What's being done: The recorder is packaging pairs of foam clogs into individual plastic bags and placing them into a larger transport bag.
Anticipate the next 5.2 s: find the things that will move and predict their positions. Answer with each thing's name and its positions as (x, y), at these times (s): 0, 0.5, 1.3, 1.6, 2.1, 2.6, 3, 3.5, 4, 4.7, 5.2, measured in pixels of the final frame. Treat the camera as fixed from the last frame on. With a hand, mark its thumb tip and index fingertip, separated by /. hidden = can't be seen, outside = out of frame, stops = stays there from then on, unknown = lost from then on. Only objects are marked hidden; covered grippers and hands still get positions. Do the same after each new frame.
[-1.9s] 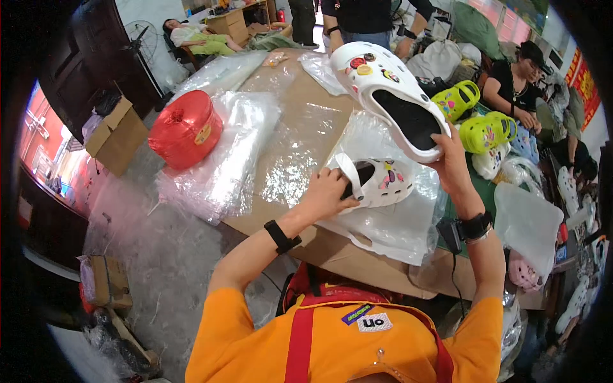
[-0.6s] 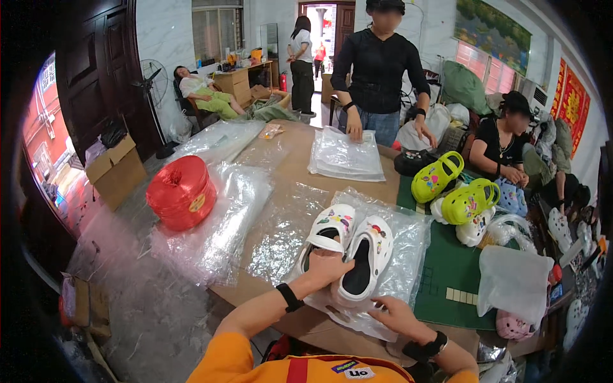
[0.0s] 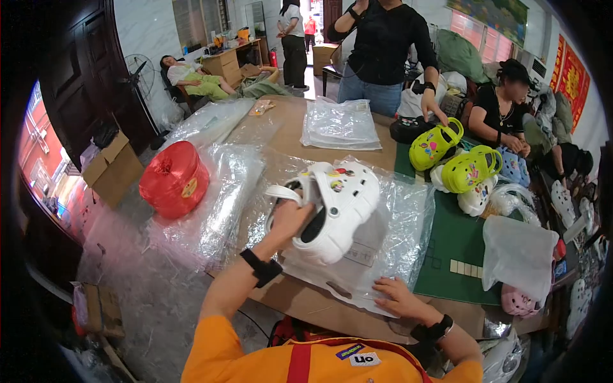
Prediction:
white clog with red and yellow charms: (337, 211) (284, 222) (272, 218) (272, 218) (272, 218) (272, 218) (272, 218) (272, 218) (279, 223) (278, 219) (243, 184)
white clog with pink and purple charms: (297, 191) (249, 200) (246, 206) (246, 206) (246, 206) (248, 197) (247, 198) (247, 198) (246, 201) (245, 199) hidden
clear plastic bag: (388, 225) (366, 220) (369, 213) (369, 219) (361, 217) (344, 219) (345, 219) (349, 213) (351, 213) (353, 213) (349, 185)
left hand: (311, 206)/(306, 198) (270, 217)/(255, 206) (341, 237)/(357, 226) (350, 194)/(367, 174) (313, 198)/(328, 187) (249, 218)/(238, 206) (250, 217)/(211, 197) (243, 229)/(229, 213) (271, 230)/(249, 214) (264, 213)/(252, 211) (209, 191)/(208, 175)
right hand: (379, 301)/(376, 288) (390, 274)/(391, 272) (432, 242)/(427, 241) (419, 234)/(410, 225) (425, 221)/(422, 218) (424, 230)/(410, 200) (417, 222)/(413, 181) (409, 225)/(404, 190) (409, 222)/(403, 185) (412, 226)/(410, 187) (410, 216)/(411, 176)

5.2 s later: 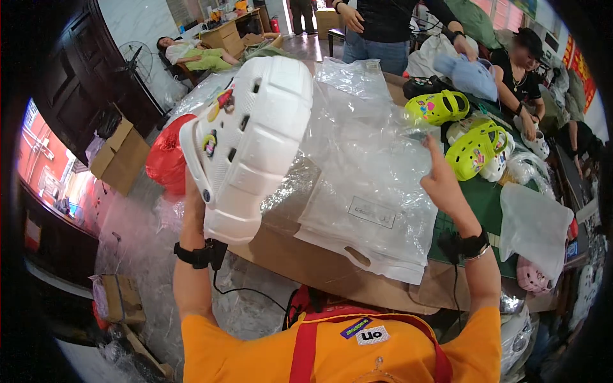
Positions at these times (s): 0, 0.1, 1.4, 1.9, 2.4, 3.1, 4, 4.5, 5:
white clog with red and yellow charms: (249, 146) (251, 137) (333, 228) (361, 208) (357, 174) (380, 197) (380, 189) stops
white clog with pink and purple charms: hidden hidden (288, 192) (309, 188) (306, 159) (342, 164) stops
clear plastic bag: (366, 144) (374, 133) (381, 184) (364, 192) (339, 185) (361, 191) (357, 195) (361, 189) (351, 188)
left hand: (217, 160)/(215, 144) (210, 184)/(209, 166) (321, 209)/(310, 204) (337, 201)/(330, 196) (329, 166)/(320, 165) (346, 202)/(342, 181) (358, 238)/(365, 216) (325, 234)/(337, 220) (278, 197)/(259, 173)
right hand: (430, 179)/(430, 136) (439, 171)/(442, 131) (400, 233)/(369, 187) (355, 272)/(319, 258) (351, 286)/(332, 271) (383, 270)/(359, 248) (391, 269)/(372, 244) (403, 274)/(392, 248) (400, 246)/(393, 237)

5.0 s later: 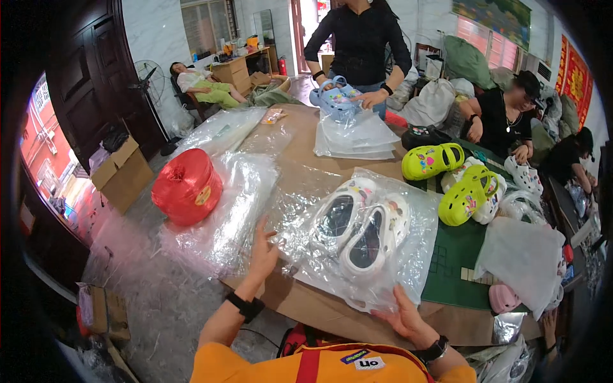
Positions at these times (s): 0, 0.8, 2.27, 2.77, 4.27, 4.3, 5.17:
white clog with red and yellow charms: (375, 236) (416, 249) (489, 292) outside outside outside outside
white clog with pink and purple charms: (342, 214) (389, 234) (492, 288) (525, 362) hidden hidden outside
clear plastic bag: (350, 235) (388, 245) (466, 296) (501, 380) outside outside outside
left hand: (280, 240)/(264, 215) (384, 255)/(399, 255) (467, 321)/(492, 313) outside/(529, 343) outside outside outside
right hand: (394, 288)/(388, 280) (420, 282)/(426, 258) (507, 304)/(508, 293) (518, 359)/(518, 360) outside outside outside

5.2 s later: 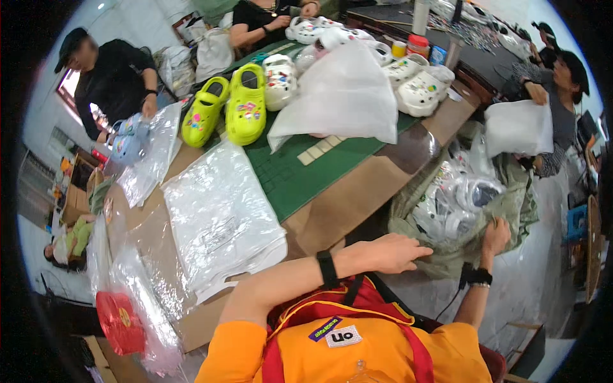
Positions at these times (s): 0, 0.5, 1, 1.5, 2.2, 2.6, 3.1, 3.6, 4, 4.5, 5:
lime green clog with pink charms: (246, 104) (246, 104) (246, 104) (246, 104) (240, 124) (233, 131) (191, 144) (171, 271) (188, 277) (179, 273) (177, 269)
lime green clog with heart charm: (205, 112) (205, 112) (205, 112) (205, 112) (205, 112) (210, 108) (183, 105) (185, 237) (190, 252) (207, 237) (198, 249)
large olive green woven sack: (465, 215) (350, 247) (350, 247) (350, 247) hidden hidden hidden hidden hidden hidden hidden
left hand: (413, 269)/(429, 250) (305, 270)/(314, 239) (245, 272)/(238, 254) (249, 275)/(243, 253) (255, 302)/(236, 287) (256, 301)/(237, 287) (237, 297)/(217, 286) (180, 285)/(160, 288) (174, 289)/(174, 295) (170, 285)/(158, 281) (199, 293)/(184, 282)
right hand: (494, 224)/(498, 220) (393, 160)/(392, 145) (276, 251)/(257, 233) (253, 193)/(244, 178) (226, 100)/(228, 81) (221, 108)/(223, 103) (180, 107)/(181, 106) (171, 259)/(169, 251) (206, 229)/(199, 216) (211, 220)/(201, 210) (219, 264)/(194, 242)

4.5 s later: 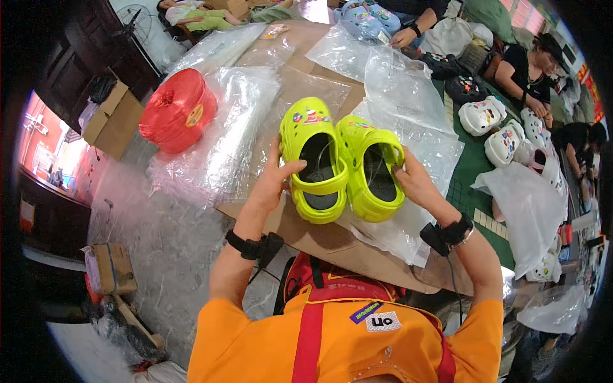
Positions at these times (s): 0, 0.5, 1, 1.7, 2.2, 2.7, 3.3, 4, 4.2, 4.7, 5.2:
lime green clog with pink charms: (313, 158) (321, 156) (321, 155) (313, 136) (267, 128) (265, 126) (267, 126) (267, 126) (267, 126) (287, 115) (370, 163)
lime green clog with heart charm: (370, 167) (369, 174) (370, 174) (346, 161) (301, 151) (301, 152) (304, 154) (304, 151) (304, 152) (310, 163) (366, 222)
translucent printed plastic bag: (402, 91) (402, 91) (402, 91) (402, 91) (402, 91) (402, 91) (405, 123) (418, 148) stops
left hand: (304, 162)/(279, 136) (320, 200)/(316, 174) (344, 170)/(321, 160) (323, 140)/(315, 141) (283, 138)/(270, 133) (282, 147)/(270, 134) (283, 149)/(271, 134) (287, 148)/(273, 135) (288, 146)/(275, 135) (288, 154)/(286, 141) (352, 200)/(355, 183)
right hand: (394, 165)/(394, 147) (374, 208)/(382, 169) (364, 239)/(359, 205) (391, 255)/(395, 224) (383, 260)/(381, 241) (392, 172)/(394, 142) (448, 122)/(438, 135) (380, 204)/(377, 184) (399, 189)/(400, 177) (444, 189)/(443, 163) (433, 208)/(444, 169)

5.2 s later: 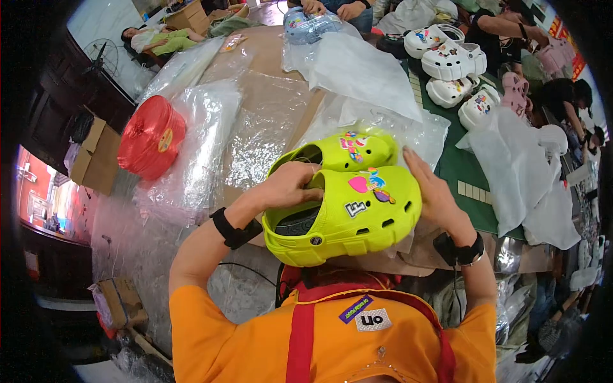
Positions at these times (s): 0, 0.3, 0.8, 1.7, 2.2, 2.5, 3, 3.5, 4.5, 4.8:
lime green clog with pink charms: (335, 155) (323, 156) (310, 158) (309, 163) (305, 165) (303, 167) (300, 161) (295, 162) (298, 165) (301, 165)
lime green clog with heart charm: (343, 214) (340, 210) (337, 206) (337, 211) (335, 209) (336, 209) (336, 203) (335, 201) (333, 206) (335, 207)
translucent printed plastic bag: (393, 129) (390, 136) (383, 141) (379, 150) (378, 148) (374, 147) (372, 149) (367, 142) (369, 146) (373, 146)
left hand: (323, 195)/(324, 178) (319, 197)/(315, 178) (317, 197)/(308, 180) (316, 195)/(311, 182) (308, 194)/(304, 177) (313, 196)/(308, 180) (304, 191)/(301, 179) (301, 195)/(298, 183) (301, 195)/(295, 176) (303, 203)/(295, 177)
right hand: (409, 189)/(412, 148) (409, 196)/(399, 159) (399, 172)/(397, 158) (394, 195)/(396, 186) (391, 190)/(393, 182) (391, 192)/(393, 181) (389, 180)/(392, 173) (388, 176)/(389, 166) (396, 188)/(397, 178) (396, 187)/(397, 178)

